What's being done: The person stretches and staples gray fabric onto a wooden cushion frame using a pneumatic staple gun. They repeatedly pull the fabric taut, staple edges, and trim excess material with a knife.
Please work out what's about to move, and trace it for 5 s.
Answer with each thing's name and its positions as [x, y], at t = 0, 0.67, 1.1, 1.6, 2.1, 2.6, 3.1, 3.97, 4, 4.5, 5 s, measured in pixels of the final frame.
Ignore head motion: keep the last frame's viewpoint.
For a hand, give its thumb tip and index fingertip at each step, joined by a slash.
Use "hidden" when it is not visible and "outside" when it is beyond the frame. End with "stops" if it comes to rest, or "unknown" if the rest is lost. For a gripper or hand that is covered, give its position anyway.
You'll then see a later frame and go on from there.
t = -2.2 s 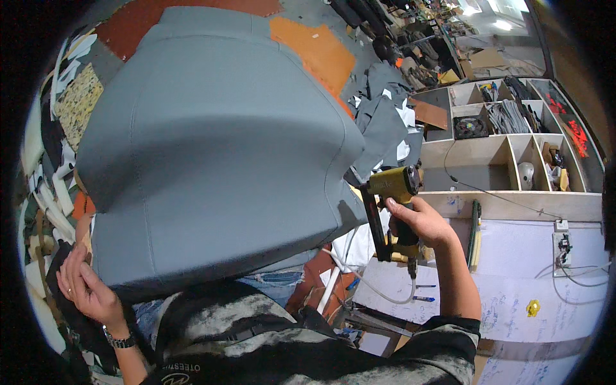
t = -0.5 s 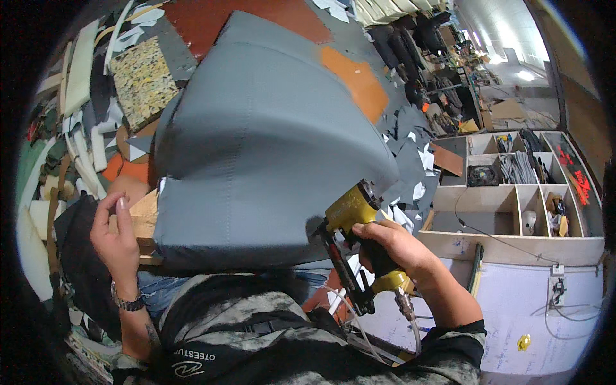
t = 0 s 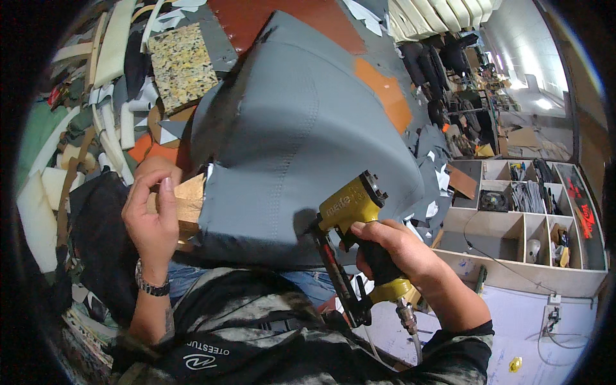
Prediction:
gray upholstered cushion on wooden frame: [298, 154] [298, 128] [296, 141] [296, 141] [296, 141] [299, 141] [309, 117] [305, 92] [305, 92] [306, 96] [293, 138]
yellow pneumatic staple gun: [358, 236] [288, 223] [371, 228] [343, 327] [316, 302] hidden hidden hidden hidden hidden hidden
left hand: [164, 181]/[165, 175] [167, 176]/[169, 170] [180, 329]/[186, 327] outside [193, 162]/[185, 135] [131, 156]/[134, 143] [127, 98]/[135, 110] [239, 93]/[231, 101] [239, 83]/[230, 90] [237, 50]/[246, 57] [214, 142]/[220, 155]
right hand: [356, 226]/[345, 248] [281, 210]/[293, 241] [378, 229]/[360, 223] [356, 306]/[349, 305] [375, 269]/[362, 263] [372, 251]/[361, 242] [426, 212]/[415, 201] [324, 205]/[341, 207] [323, 205]/[340, 207] [326, 214]/[342, 217] [338, 273]/[347, 271]

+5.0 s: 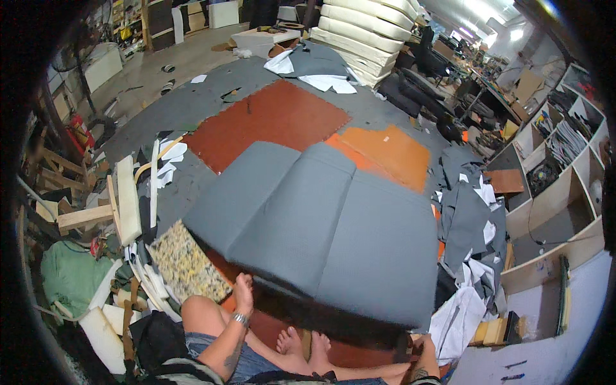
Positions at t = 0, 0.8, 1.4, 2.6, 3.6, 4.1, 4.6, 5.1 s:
gray upholstered cushion on wooden frame: [322, 236] [318, 249] [326, 220] [364, 253] [368, 263] [372, 260] [365, 261] [360, 263]
left hand: [240, 272]/[251, 281] [204, 246]/[211, 245] [294, 267]/[260, 234] [354, 283]/[342, 261] [368, 308]/[365, 285] [376, 314]/[381, 295] [377, 317]/[377, 294] [377, 321]/[377, 298]
right hand: [411, 345]/[421, 339] [383, 321]/[419, 307] [420, 324]/[448, 288] [398, 322]/[402, 310] [376, 313]/[376, 308] [384, 311]/[383, 306] [399, 223]/[401, 222] [404, 244]/[414, 231]

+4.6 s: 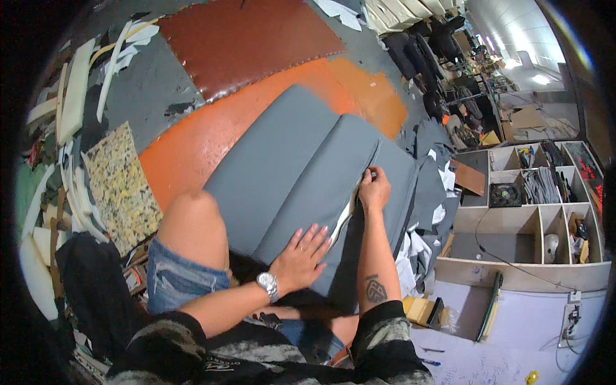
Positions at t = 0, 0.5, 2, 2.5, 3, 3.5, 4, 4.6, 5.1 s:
gray upholstered cushion on wooden frame: [313, 197] [310, 192] [325, 195] [328, 197] [331, 205] [326, 194] [322, 193] [307, 184] [306, 184]
left hand: [322, 265]/[328, 240] [321, 269]/[326, 244] [312, 264]/[340, 258] [310, 257]/[337, 248] [273, 251]/[295, 242] [330, 238]/[335, 208] [331, 219]/[331, 187] [339, 221]/[344, 185] [331, 211]/[335, 170]
right hand: [367, 171]/[369, 170] [365, 194]/[379, 185] [347, 286]/[376, 278] [358, 301]/[378, 280] [320, 291]/[347, 265] [332, 271]/[359, 252] [350, 280]/[374, 261] [320, 204]/[319, 192] [324, 191]/[323, 175]

